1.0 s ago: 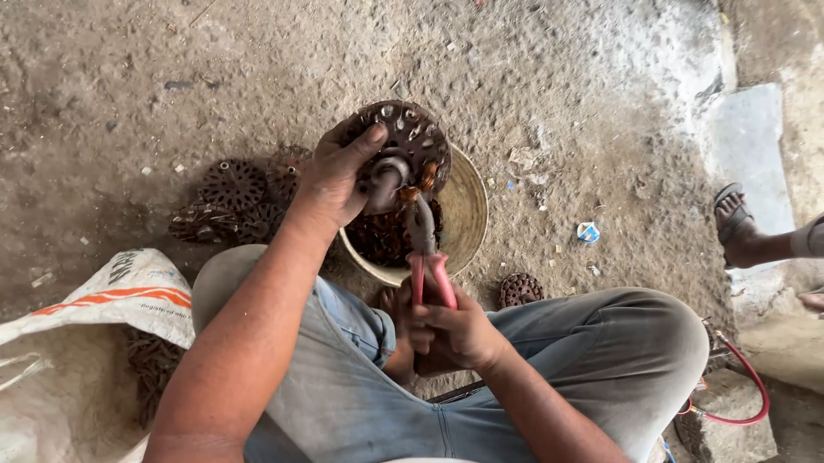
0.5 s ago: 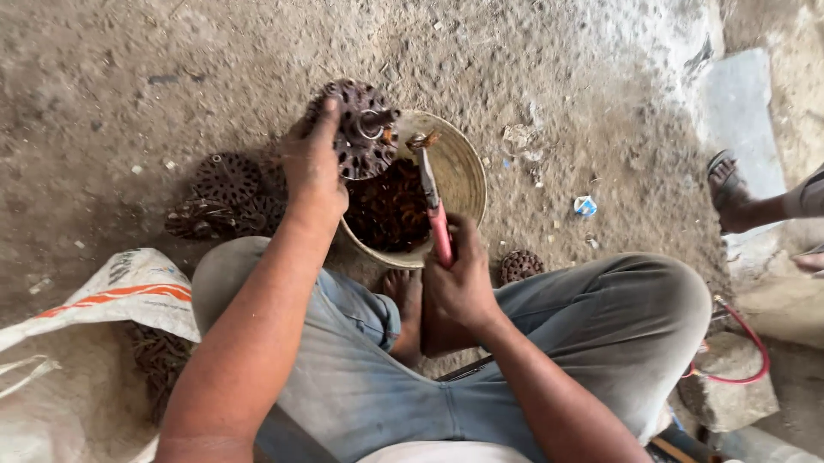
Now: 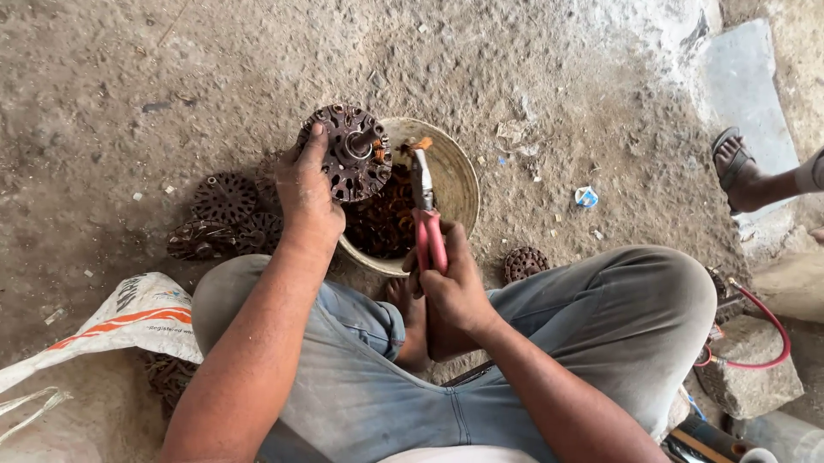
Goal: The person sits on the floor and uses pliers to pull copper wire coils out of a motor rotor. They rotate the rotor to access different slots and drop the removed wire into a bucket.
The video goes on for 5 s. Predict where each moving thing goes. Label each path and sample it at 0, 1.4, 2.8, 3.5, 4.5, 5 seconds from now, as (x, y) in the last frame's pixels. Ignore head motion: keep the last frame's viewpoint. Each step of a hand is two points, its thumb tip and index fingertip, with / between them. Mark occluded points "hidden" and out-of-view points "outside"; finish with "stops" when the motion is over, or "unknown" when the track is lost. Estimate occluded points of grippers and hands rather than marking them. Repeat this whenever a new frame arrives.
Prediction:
brown slotted motor rotor with shaft: (345, 152) (351, 147) (401, 155) (429, 167) (361, 155) (357, 133)
red-handled pliers: (425, 210) (390, 259) (434, 207) (432, 226) (412, 239) (407, 221)
copper wire coil piece: hidden hidden hidden hidden (392, 179) (389, 156)
left hand: (317, 127)/(319, 132) (332, 126)/(329, 130) (412, 150)/(397, 145) (441, 180)/(422, 152) (335, 128)/(332, 115) (319, 107)/(327, 107)
right hand: (426, 280)/(426, 225) (392, 328)/(372, 307) (438, 247)/(447, 212) (431, 266)/(435, 234) (420, 308)/(402, 277) (421, 287)/(396, 250)

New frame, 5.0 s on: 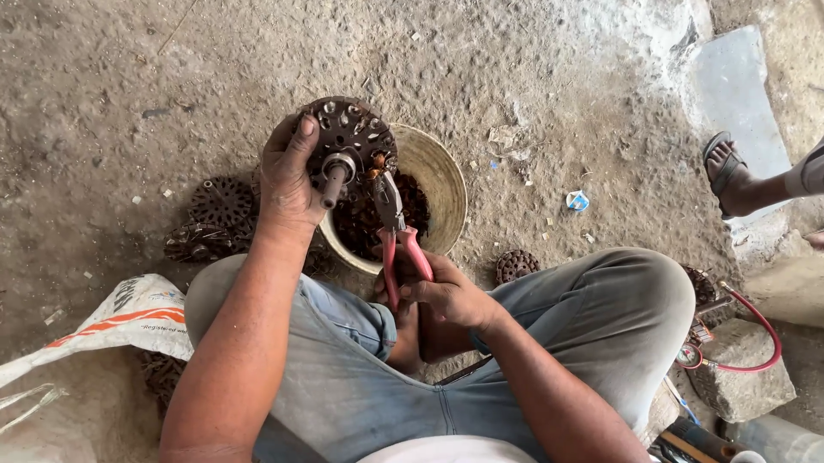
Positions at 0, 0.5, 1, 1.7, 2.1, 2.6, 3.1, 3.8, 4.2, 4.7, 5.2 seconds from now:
brown slotted motor rotor with shaft: (345, 144) (352, 152) (348, 153) (332, 156) (338, 155) (363, 165) (351, 161) (319, 148) (330, 140) (351, 144) (353, 143)
red-handled pliers: (395, 229) (399, 227) (400, 222) (395, 252) (395, 250) (406, 252) (421, 199) (398, 232) (395, 222) (388, 225) (387, 231)
copper wire coil piece: (377, 166) (385, 167) (381, 161) (356, 199) (358, 197) (380, 202) (391, 155) (386, 178) (400, 171) (394, 171) hidden
left hand: (308, 120)/(316, 119) (344, 137)/(333, 137) (337, 128)/(328, 137) (302, 141)/(303, 118) (301, 133)/(311, 110) (351, 150)/(352, 130) (339, 131)/(328, 149) (292, 127)/(288, 132) (304, 119)/(301, 124) (328, 124)/(324, 126) (331, 120)/(322, 122)
right hand: (409, 293)/(385, 257) (401, 270)/(402, 250) (413, 249)/(416, 236) (409, 321)/(387, 299) (411, 311)/(382, 276) (395, 301)/(393, 293) (423, 215)/(447, 215) (392, 277)/(382, 277) (405, 290)/(365, 254) (404, 297)/(343, 261) (405, 311)/(348, 270)

